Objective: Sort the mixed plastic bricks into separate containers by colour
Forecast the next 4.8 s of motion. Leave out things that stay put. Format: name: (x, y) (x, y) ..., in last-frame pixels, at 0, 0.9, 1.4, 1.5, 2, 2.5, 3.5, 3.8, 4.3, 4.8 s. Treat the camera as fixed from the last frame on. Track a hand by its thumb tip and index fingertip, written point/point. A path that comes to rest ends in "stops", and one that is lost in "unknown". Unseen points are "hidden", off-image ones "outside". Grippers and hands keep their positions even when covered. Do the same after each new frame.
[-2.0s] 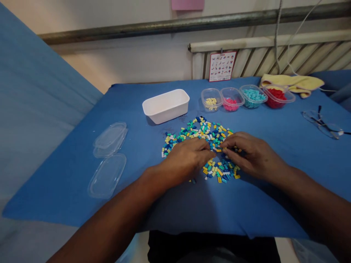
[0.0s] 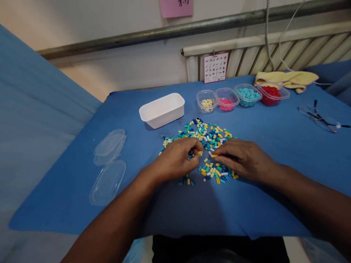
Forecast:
yellow brick: (214, 156) (213, 152) (213, 150) (213, 151) (213, 152) (198, 140) (149, 119) (149, 119) hidden hidden
yellow brick: (200, 153) (210, 147) (211, 147) (212, 147) (212, 148) (197, 137) (157, 117) stops
left hand: (199, 157)/(202, 155) (216, 152)/(212, 145) (215, 149)/(213, 144) (215, 149)/(213, 144) (216, 149)/(211, 148) (201, 137)/(195, 137) (142, 119)/(143, 111) (160, 130)/(163, 129) (181, 163)/(185, 168) (181, 166)/(185, 168)
right hand: (217, 160)/(214, 158) (216, 155)/(214, 153) (217, 154)/(215, 151) (217, 154)/(215, 151) (217, 154)/(215, 152) (223, 148)/(221, 145) (237, 128)/(238, 128) stops

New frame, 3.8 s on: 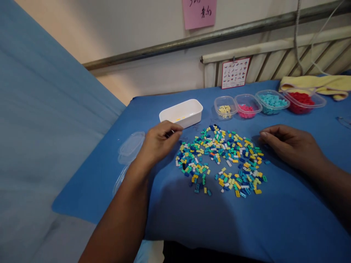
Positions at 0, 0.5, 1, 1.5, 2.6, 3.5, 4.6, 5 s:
yellow brick: (194, 178) (194, 178) (194, 178) (194, 178) (197, 176) hidden hidden (173, 121)
left hand: (180, 133)/(182, 132) (198, 167)/(202, 172) (198, 170)/(202, 173) (200, 169)/(202, 174) (193, 174)/(192, 181) (197, 179)/(194, 186) (169, 116)/(170, 114) (198, 142)/(200, 142)

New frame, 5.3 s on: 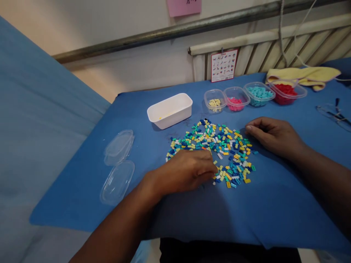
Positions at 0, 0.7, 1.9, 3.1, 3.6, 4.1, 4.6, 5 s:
left hand: (214, 174)/(215, 179) (213, 168)/(213, 170) (153, 111)/(154, 106) (205, 132)/(204, 137) (205, 139)/(203, 141) (207, 144)/(211, 146) (213, 155)/(209, 159) (214, 155)/(210, 159)

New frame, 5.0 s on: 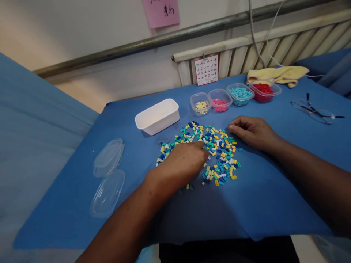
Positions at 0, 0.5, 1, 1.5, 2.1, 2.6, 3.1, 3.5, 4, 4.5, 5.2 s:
left hand: (203, 157)/(200, 161) (197, 134)/(195, 137) (151, 111)/(151, 110) (203, 134)/(210, 129) (199, 131)/(206, 129) (193, 136)/(201, 136) (200, 129)/(201, 128) (205, 130)/(207, 132) (163, 106)/(164, 103) (215, 132)/(217, 132) (212, 136)/(210, 139)

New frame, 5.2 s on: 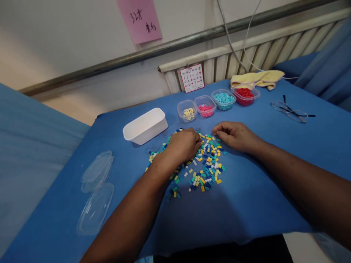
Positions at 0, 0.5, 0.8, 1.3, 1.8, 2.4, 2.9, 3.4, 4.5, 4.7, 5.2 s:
pile of mixed plastic bricks: (193, 161) (193, 161) (193, 161) (193, 161) (193, 161) (193, 161) (193, 161) (193, 161) (185, 159) (186, 155) (190, 157)
left hand: (199, 143)/(198, 146) (196, 137)/(200, 136) (202, 135)/(206, 135) (206, 137)/(213, 138) (205, 140)/(207, 141) (196, 142)/(203, 137) (203, 140)/(204, 144) (193, 137)/(198, 136) (217, 175)/(217, 149) (226, 185)/(225, 159) (190, 157)/(186, 138)

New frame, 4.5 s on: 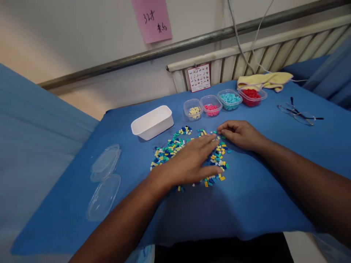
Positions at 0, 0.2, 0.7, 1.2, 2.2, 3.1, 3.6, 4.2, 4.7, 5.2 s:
pile of mixed plastic bricks: (190, 155) (190, 151) (194, 153) (184, 152) (188, 151) (183, 151) stops
left hand: (221, 171)/(222, 146) (229, 181)/(229, 156) (195, 153)/(191, 135) (234, 181)/(230, 153) (193, 156)/(193, 155) (197, 162)/(201, 161) (192, 163)/(194, 162) (197, 162)/(201, 164) (205, 161)/(200, 157) (207, 164)/(204, 164)
right hand: (221, 132)/(217, 132) (221, 132)/(216, 132) (221, 134)/(216, 133) (221, 133)/(218, 132) (216, 138)/(213, 137) (219, 135)/(217, 136) (219, 137)/(217, 137) (213, 149)/(209, 150) (206, 162)/(200, 160) (207, 163)/(200, 164)

